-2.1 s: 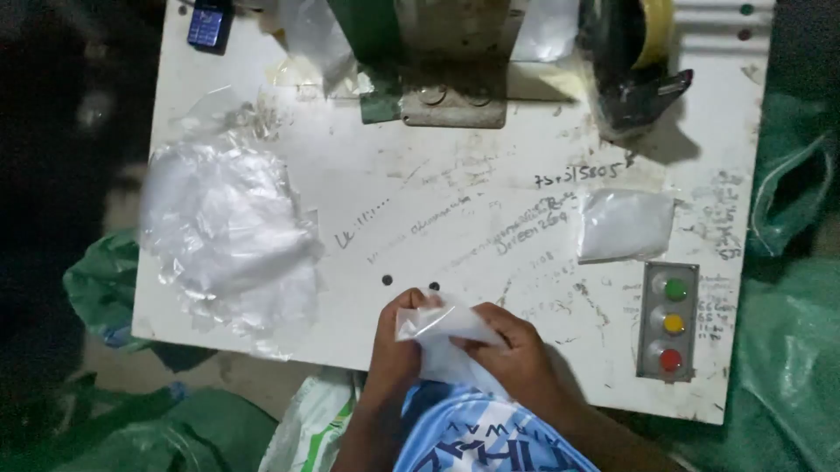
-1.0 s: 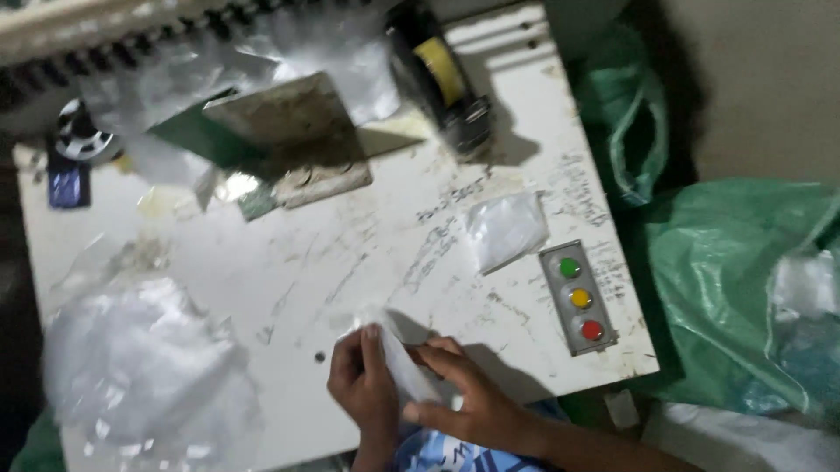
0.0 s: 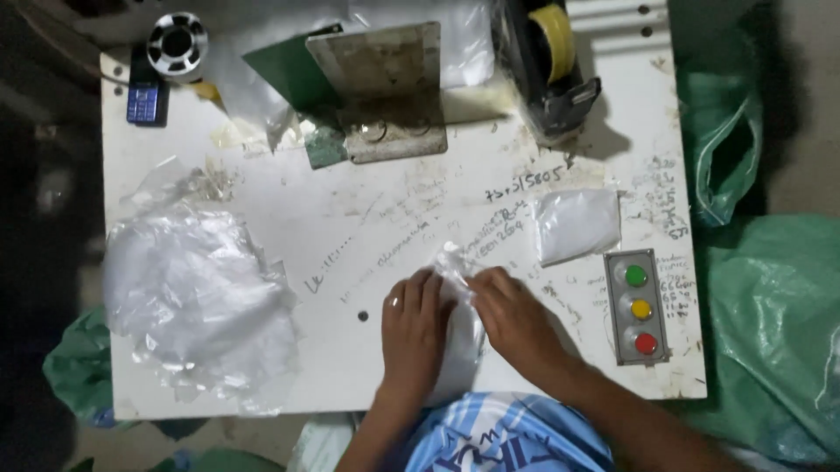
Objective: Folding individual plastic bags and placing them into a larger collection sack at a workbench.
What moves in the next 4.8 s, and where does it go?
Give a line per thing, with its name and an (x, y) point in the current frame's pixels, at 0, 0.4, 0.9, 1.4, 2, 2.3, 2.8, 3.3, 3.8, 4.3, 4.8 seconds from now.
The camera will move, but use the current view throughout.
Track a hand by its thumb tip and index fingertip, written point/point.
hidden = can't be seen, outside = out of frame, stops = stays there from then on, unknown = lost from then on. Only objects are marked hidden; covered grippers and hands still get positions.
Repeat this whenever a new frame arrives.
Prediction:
folded plastic bag bundle: (457, 321) (459, 308) (463, 357) (444, 350) (415, 314) (422, 306) (456, 290) (564, 260) (564, 244) (740, 172) hidden
folded plastic bag packet: (577, 224) (577, 224) (577, 224) (577, 224) (577, 224) (577, 224) (577, 224) (577, 224) (571, 235) (749, 167) hidden
left hand: (448, 298)/(438, 277) (452, 302)/(439, 293) (452, 332)/(441, 330) (422, 340)/(414, 343) (420, 340)/(415, 347) (439, 339)/(429, 340) (480, 330)/(477, 321) (471, 304)/(471, 293) (480, 311)/(480, 304) (487, 298)/(487, 291) (491, 293)/(488, 287)
right hand: (474, 300)/(463, 282) (481, 385)/(461, 347) (469, 339)/(471, 328) (538, 239)/(524, 222) (590, 101)/(588, 127) (610, 126)/(615, 129) (490, 309)/(510, 338) (564, 260)/(563, 242) (562, 230)/(583, 215) (754, 172)/(785, 162) (706, 150)/(679, 163)

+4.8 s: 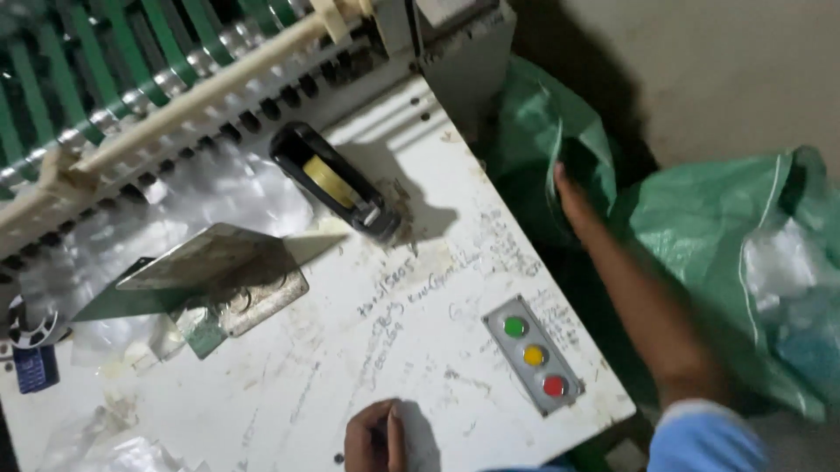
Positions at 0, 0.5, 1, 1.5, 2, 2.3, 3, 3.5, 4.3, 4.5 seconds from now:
green woven sack: (551, 157) (630, 129) (562, 172) (608, 209) (571, 226) stops
stack of clear plastic bags: hidden hidden hidden hidden (247, 213) (247, 213) (226, 174) (311, 366) outside outside
stack of clear plastic bags: hidden hidden hidden hidden (109, 311) (109, 311) outside (285, 431) (272, 427) (272, 427)
left hand: (391, 409)/(390, 401) (388, 412)/(390, 407) (385, 425)/(381, 418) (386, 422)/(385, 414) (317, 427)/(320, 425) (70, 391)/(102, 375) (31, 342)/outside (256, 428)/(224, 395) outside outside
right hand: (552, 167)/(546, 179) (734, 115)/(748, 113) (545, 264)/(549, 260) (711, 179)/(704, 180) (401, 398)/(390, 365) (334, 254)/(339, 233) (249, 192)/(279, 158) (328, 363)/(329, 312) outside outside/(400, 467)

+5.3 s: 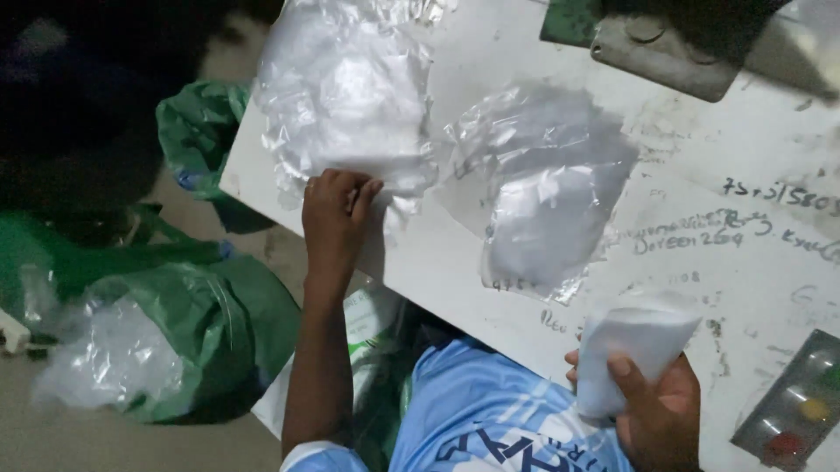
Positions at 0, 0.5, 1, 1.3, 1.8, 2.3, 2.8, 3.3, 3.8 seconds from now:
stack of clear plastic bags: (630, 351) (651, 348) (629, 342) (601, 351) (565, 340) (588, 359) (645, 339) (733, 320) (681, 313)
single clear plastic bag: (367, 151) (447, 194) (396, 225) (430, 240) (532, 312) (572, 346) (620, 327) (719, 313) (676, 305)
left hand: (375, 184)/(370, 189) (431, 227)/(427, 223) (386, 239)/(391, 223) (427, 244)/(422, 245) (524, 305)/(517, 311) (600, 319)/(588, 321) (741, 427)/(736, 405) (684, 355)/(722, 309) (656, 303)/(667, 289)
right hand: (618, 347)/(622, 320) (628, 345)/(636, 322) (609, 342)/(619, 319) (588, 350)/(591, 334) (563, 345)/(557, 318) (575, 364)/(569, 320) (655, 392)/(649, 375) (721, 344)/(728, 325) (607, 384)/(612, 349)

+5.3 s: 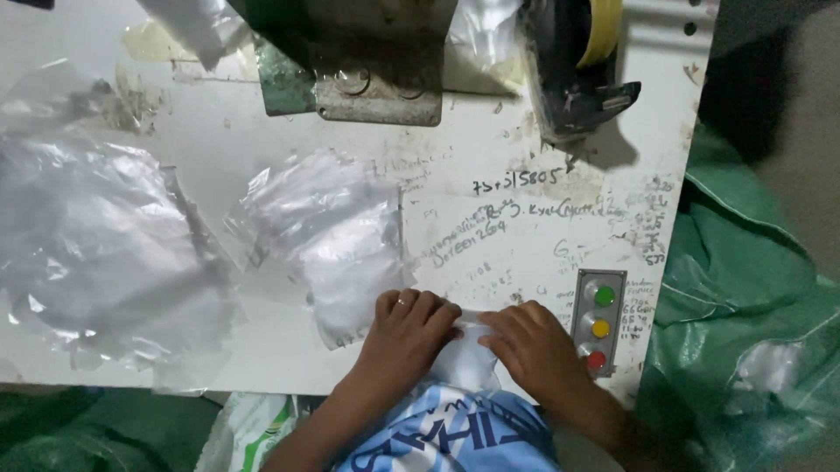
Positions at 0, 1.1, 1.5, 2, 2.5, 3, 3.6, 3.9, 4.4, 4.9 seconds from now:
stack of clear plastic bags: (469, 351) (447, 273) (459, 275) (494, 338) (547, 237) stops
stack of clear plastic bags: (328, 243) (328, 243) (328, 243) (328, 243) (337, 249) (381, 287) (417, 390) (394, 344) (445, 315) (442, 329)
single clear plastic bag: hidden hidden hidden hidden hidden hidden hidden hidden (171, 276) (235, 298)
left hand: (455, 331)/(451, 315) (459, 323)/(455, 324) (490, 333)/(486, 335) (486, 327)/(474, 323) (297, 272)/(244, 253) (360, 316)/(337, 283) (375, 371)/(349, 400) (384, 368)/(391, 355) (199, 323)/(192, 324) (250, 324)/(255, 326)
right hand: (483, 345)/(480, 318) (628, 128)/(611, 152) (561, 267)/(555, 292) (509, 328)/(505, 308) (414, 306)/(441, 260) (392, 341)/(452, 225) (410, 437)/(404, 374) (397, 378)/(406, 337) (431, 355)/(432, 311) (424, 362)/(429, 329)

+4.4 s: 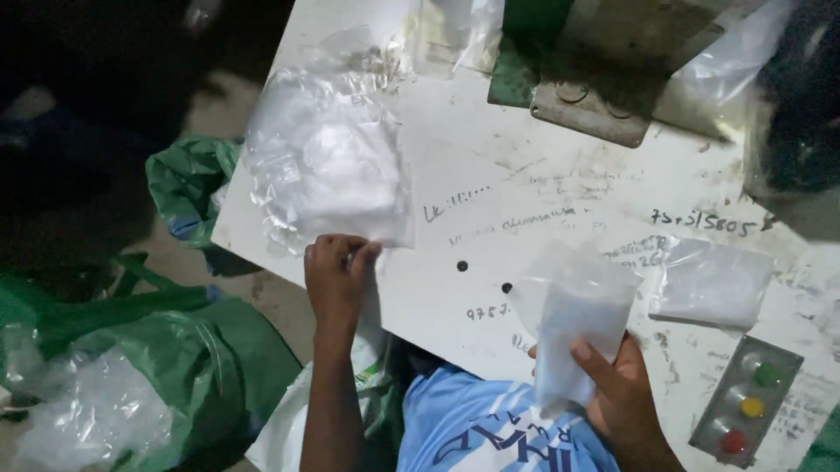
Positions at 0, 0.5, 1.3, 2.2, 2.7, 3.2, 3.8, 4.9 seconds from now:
stack of clear plastic bags: (577, 321) (583, 331) (555, 329) (573, 318) (555, 292) (569, 267) (567, 291) (575, 298)
single clear plastic bag: (367, 203) (419, 233) (519, 301) (555, 279) (549, 285) (568, 263) (568, 285) hidden
left hand: (373, 247)/(365, 247) (424, 257)/(424, 261) (495, 260)/(504, 282) (565, 323)/(558, 319) (586, 370)/(568, 365) (565, 314)/(589, 280) (544, 275)/(553, 244) (569, 276)/(554, 274)
right hand: (576, 341)/(575, 308) (574, 341)/(575, 320) (555, 336)/(561, 316) (593, 329)/(583, 305) (573, 349)/(567, 325) (615, 294)/(603, 279) (575, 290)/(593, 254) (541, 359)/(581, 300)

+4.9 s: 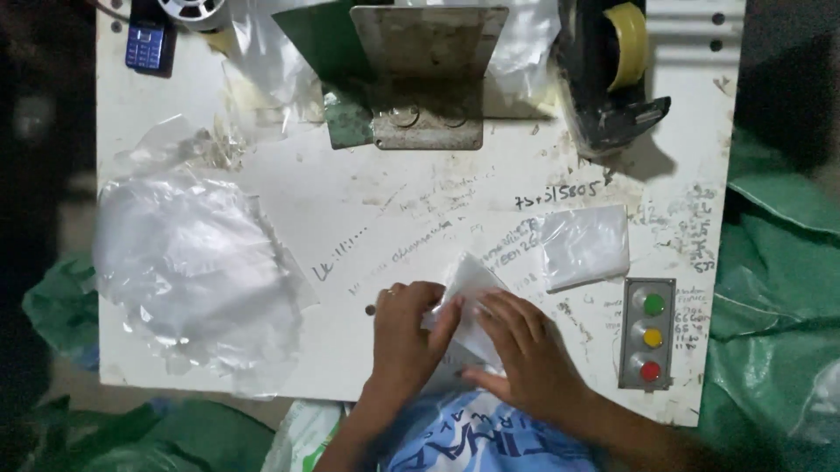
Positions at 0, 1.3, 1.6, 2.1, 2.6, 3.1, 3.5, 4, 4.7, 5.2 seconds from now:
green woven sack: (781, 216) (781, 216) (781, 216) (781, 216) (781, 216) (781, 216) (781, 216) (781, 216) (757, 228) outside
stack of clear plastic bags: (585, 245) (585, 245) (585, 245) (585, 245) (585, 245) (585, 245) (585, 245) (709, 223) hidden hidden
stack of clear plastic bags: (470, 315) (487, 357) (487, 358) (468, 342) (455, 318) (478, 307) (577, 277) (687, 233) hidden hidden
left hand: (456, 298)/(445, 298) (477, 341)/(466, 331) (467, 330)/(459, 323) (451, 352)/(434, 361) (472, 350)/(459, 359) (494, 340)/(487, 339) (506, 326)/(498, 308) (501, 316)/(499, 307) (503, 309)/(499, 301) (471, 272)/(469, 263)
right hand: (468, 375)/(478, 311) (499, 339)/(498, 326) (500, 333)/(502, 320) (634, 172)/(636, 164) (645, 146)/(662, 173) (511, 329)/(525, 337) (578, 289)/(584, 277) (699, 224)/(691, 222) (801, 209)/outside (650, 276)/(632, 258)

